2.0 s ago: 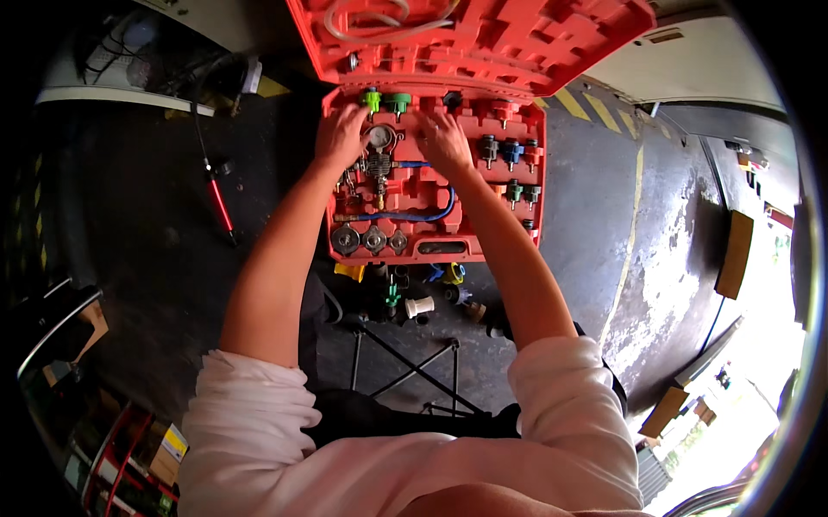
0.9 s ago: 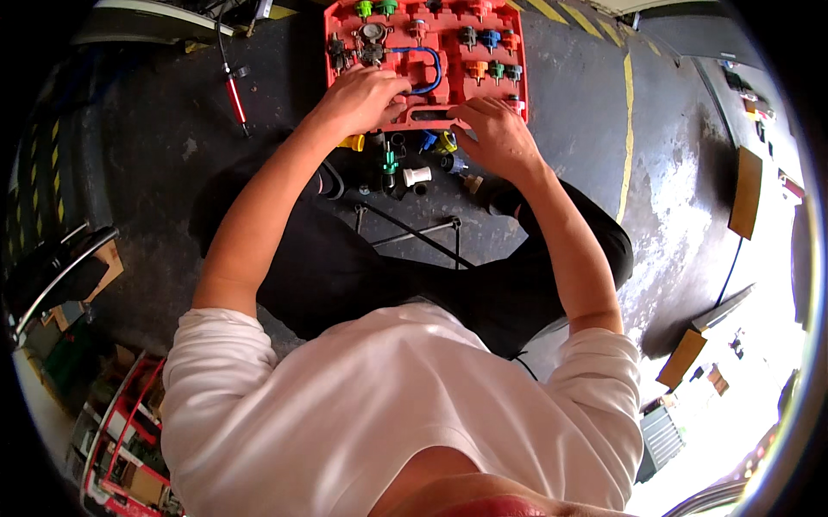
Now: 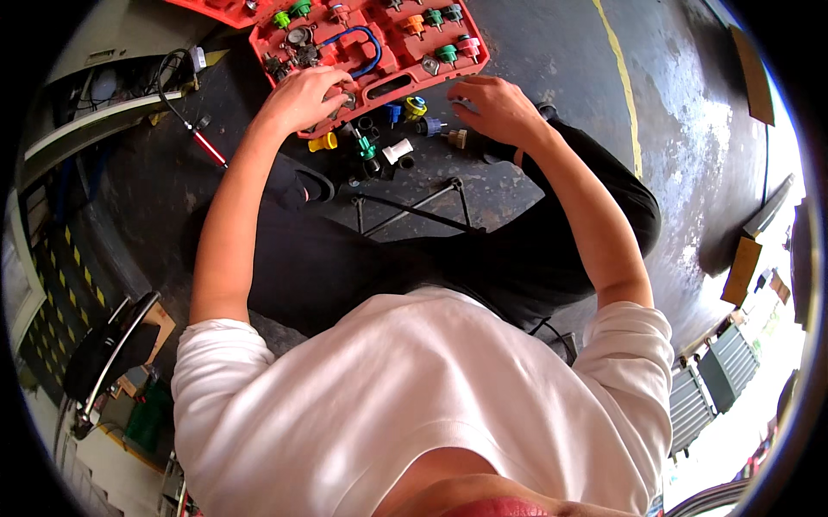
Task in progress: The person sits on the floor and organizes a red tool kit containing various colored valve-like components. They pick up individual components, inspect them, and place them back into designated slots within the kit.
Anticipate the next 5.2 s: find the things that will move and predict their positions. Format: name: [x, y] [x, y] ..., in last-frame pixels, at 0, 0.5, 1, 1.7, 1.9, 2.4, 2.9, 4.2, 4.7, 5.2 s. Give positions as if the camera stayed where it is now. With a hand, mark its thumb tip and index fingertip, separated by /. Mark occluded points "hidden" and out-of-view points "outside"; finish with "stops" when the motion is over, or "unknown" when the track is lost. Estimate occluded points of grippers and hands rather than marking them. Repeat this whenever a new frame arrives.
beige adapter cap: [457, 137] [457, 137] [456, 141] [419, 91] [398, 93] [388, 75] [373, 60] [371, 53] [375, 58] [384, 50]
left hand: [340, 98]/[346, 78] [356, 122]/[361, 104] [334, 126]/[338, 102] [349, 108]/[367, 74] [368, 108]/[383, 55] [373, 94]/[377, 53] [365, 90]/[354, 44] [368, 77]/[358, 29] [372, 89]/[364, 32] [366, 89]/[366, 29]
right hand: [460, 106]/[454, 93] [486, 140]/[481, 124] [449, 135]/[468, 137] [423, 104]/[423, 85] [412, 104]/[405, 85] [407, 82]/[391, 63] [392, 80]/[377, 30] [389, 82]/[389, 26] [384, 84]/[380, 28] [386, 76]/[392, 30]

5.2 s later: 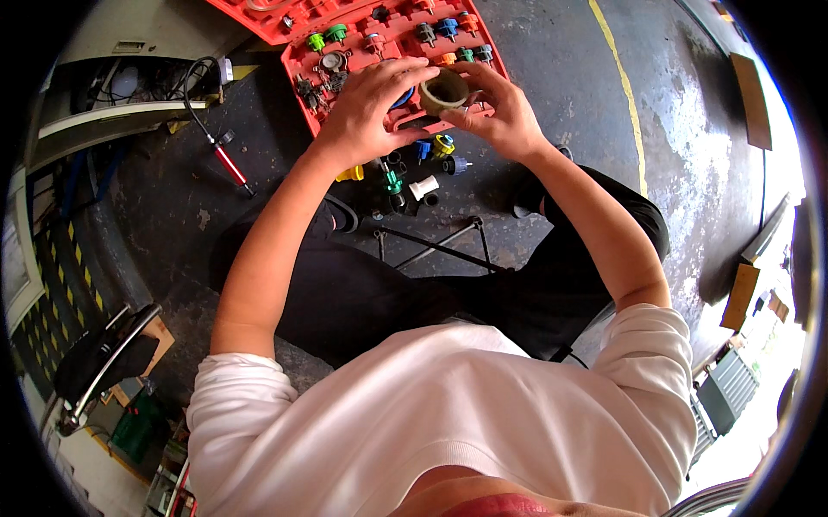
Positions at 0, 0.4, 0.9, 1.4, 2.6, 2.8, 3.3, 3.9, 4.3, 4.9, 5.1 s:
beige adapter cap: [444, 92] [442, 101] [435, 91] [425, 75] [358, 25] stops
small black rubber ring: [380, 13] [380, 13] [380, 13] [380, 13] [380, 13] [380, 13] [380, 13] [385, 13] [374, 32] [374, 88] [375, 100]
left hand: [423, 128]/[435, 69] [422, 130]/[435, 74] [426, 129]/[423, 68] [414, 103]/[407, 60] [357, 36]/[351, 19] [356, 36]/[350, 19] [378, 21]/[374, 10] [378, 19]/[373, 15] [367, 41]/[358, 46] [366, 91]/[363, 88] [366, 104]/[365, 99]
right hand: [445, 118]/[450, 72] [452, 109]/[444, 77] [451, 117]/[449, 69] [442, 99]/[434, 51] [464, 137]/[454, 110] [460, 134]/[451, 108] [460, 127]/[451, 101] [461, 123]/[453, 99] [457, 133]/[448, 108] [453, 154]/[441, 127] [450, 150]/[449, 137]

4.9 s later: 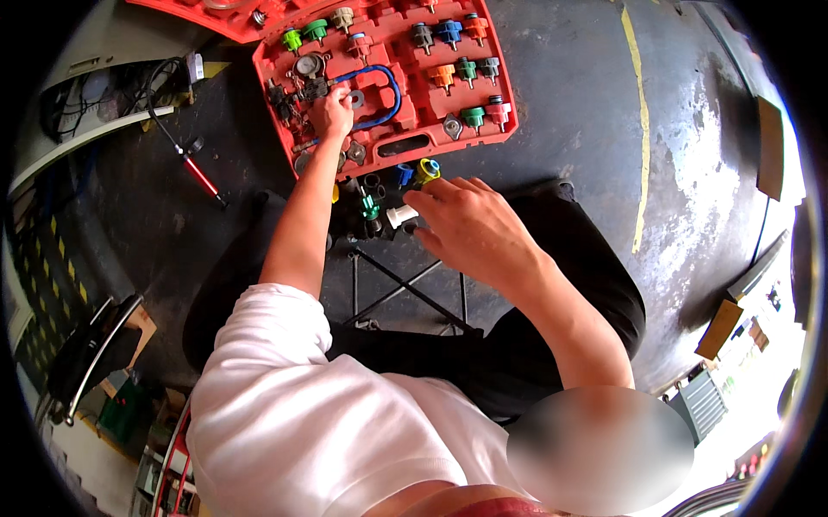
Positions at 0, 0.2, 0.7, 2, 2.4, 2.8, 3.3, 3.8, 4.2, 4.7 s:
yellow-green adapter cap with blue seal: [427, 171] [427, 171] [427, 171] [427, 171] [427, 171] [433, 176] [386, 184] [373, 196] [380, 210] [393, 197]
left hand: [349, 97]/[347, 93] [349, 111]/[347, 106] [359, 112]/[358, 107] [412, 178]/[403, 159] [427, 169]/[431, 161] [418, 180]/[427, 165] [361, 203]/[362, 157] [353, 209]/[356, 167] [358, 224]/[365, 174] [372, 246]/[373, 144]
right hand: [428, 231]/[418, 197] [424, 230]/[425, 212] [425, 239]/[419, 215] [450, 275]/[440, 249] [454, 270]/[446, 245] [451, 262]/[442, 236] [441, 219]/[423, 147] [422, 201]/[374, 156] [421, 216]/[384, 169] [424, 218]/[411, 148]

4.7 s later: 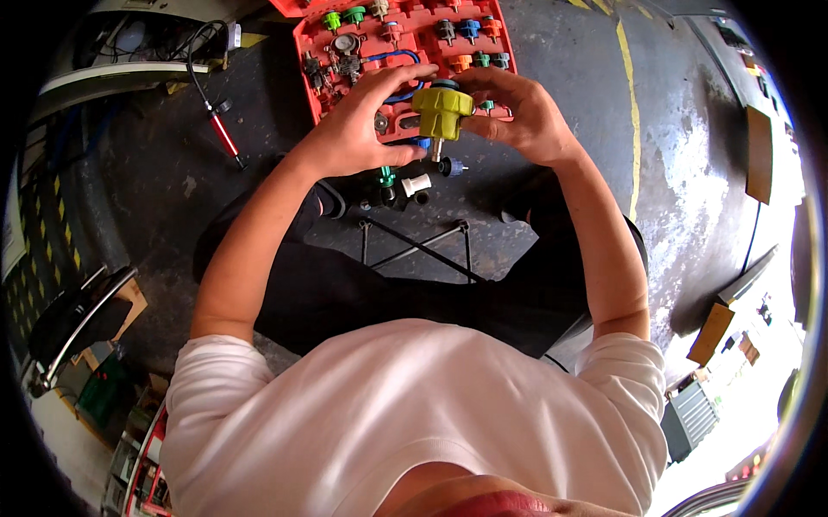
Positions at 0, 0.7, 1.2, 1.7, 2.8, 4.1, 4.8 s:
yellow-green adapter cap with blue seal: [441, 110] [436, 109] [434, 107] [435, 112] [426, 130] [405, 7] [401, 3]
left hand: [415, 155]/[430, 69] [431, 169]/[431, 76] [434, 141]/[426, 89] [427, 130]/[433, 105] [416, 155]/[423, 106] [386, 160]/[395, 127] [393, 155]/[400, 125]
right hand: [464, 128]/[455, 80] [459, 126]/[448, 73] [449, 125]/[439, 86] [450, 123]/[439, 86] [452, 156]/[439, 98] [411, 15]/outside [415, 23]/[416, 8]

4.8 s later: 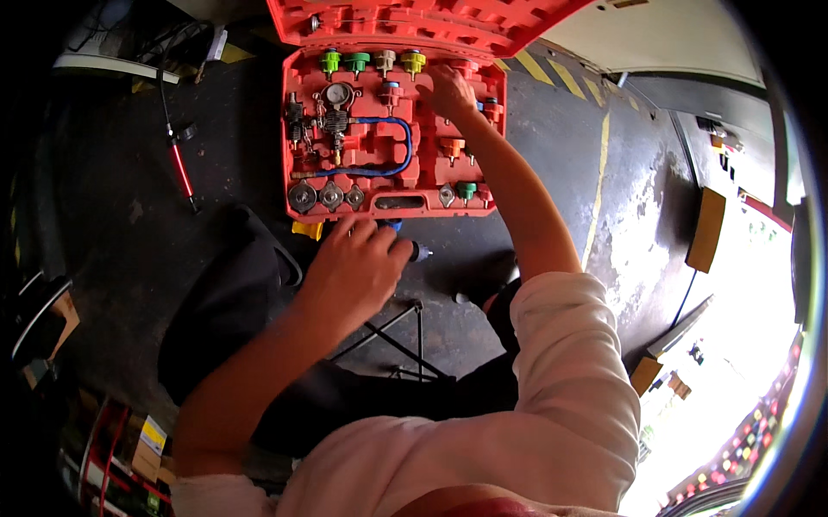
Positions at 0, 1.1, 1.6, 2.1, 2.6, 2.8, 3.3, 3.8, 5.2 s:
dark navy adapter cap: [419, 252] [419, 252] [414, 246] [412, 244] [450, 269] [467, 265] [481, 295] [463, 272] [475, 279]
left hand: [386, 275]/[400, 244] [383, 288]/[402, 260] [386, 289]/[404, 264] [384, 283]/[407, 255] [407, 274]/[454, 239] [437, 275]/[497, 231] [447, 306]/[513, 264] [437, 287]/[473, 236] [450, 287]/[500, 246]
right hand: [417, 88]/[423, 70] [423, 263]/[427, 238] [419, 248]/[417, 235] [408, 258]/[421, 230] [457, 283]/[453, 232] [491, 277]/[467, 218] [511, 287]/[466, 244] [474, 286]/[485, 216] [470, 283]/[497, 254]

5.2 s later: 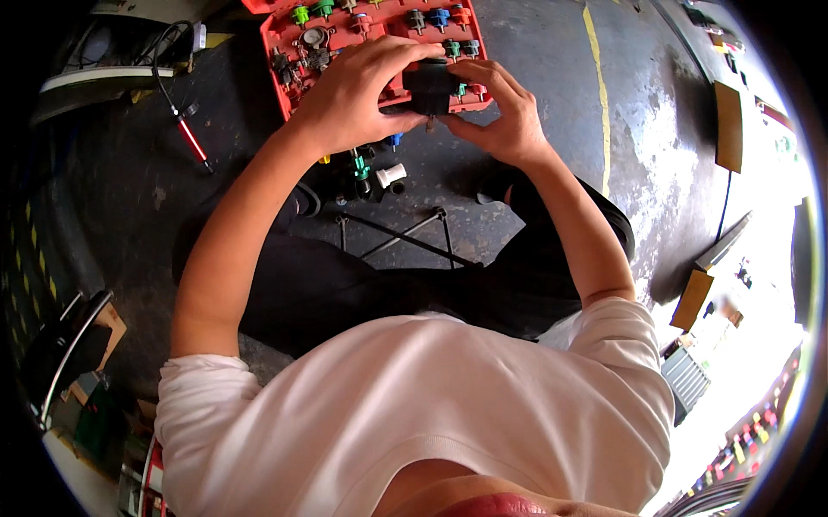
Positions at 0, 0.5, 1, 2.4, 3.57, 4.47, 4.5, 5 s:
dark navy adapter cap: [431, 85] [442, 76] [433, 77] [456, 11] outside [458, 26] [459, 36] [416, 99]
left hand: [421, 115]/[442, 51] [417, 109]/[426, 42] [409, 108]/[424, 42] [350, 102]/[329, 75] [340, 120]/[318, 95] [341, 116]/[320, 91] [340, 116]/[319, 92] [342, 105]/[321, 84]
right hand: [445, 115]/[449, 66] [454, 114]/[465, 53] [454, 110]/[455, 50] [458, 23]/outside outside [466, 36]/[458, 12] [466, 45]/[458, 20] [426, 111]/[413, 82]

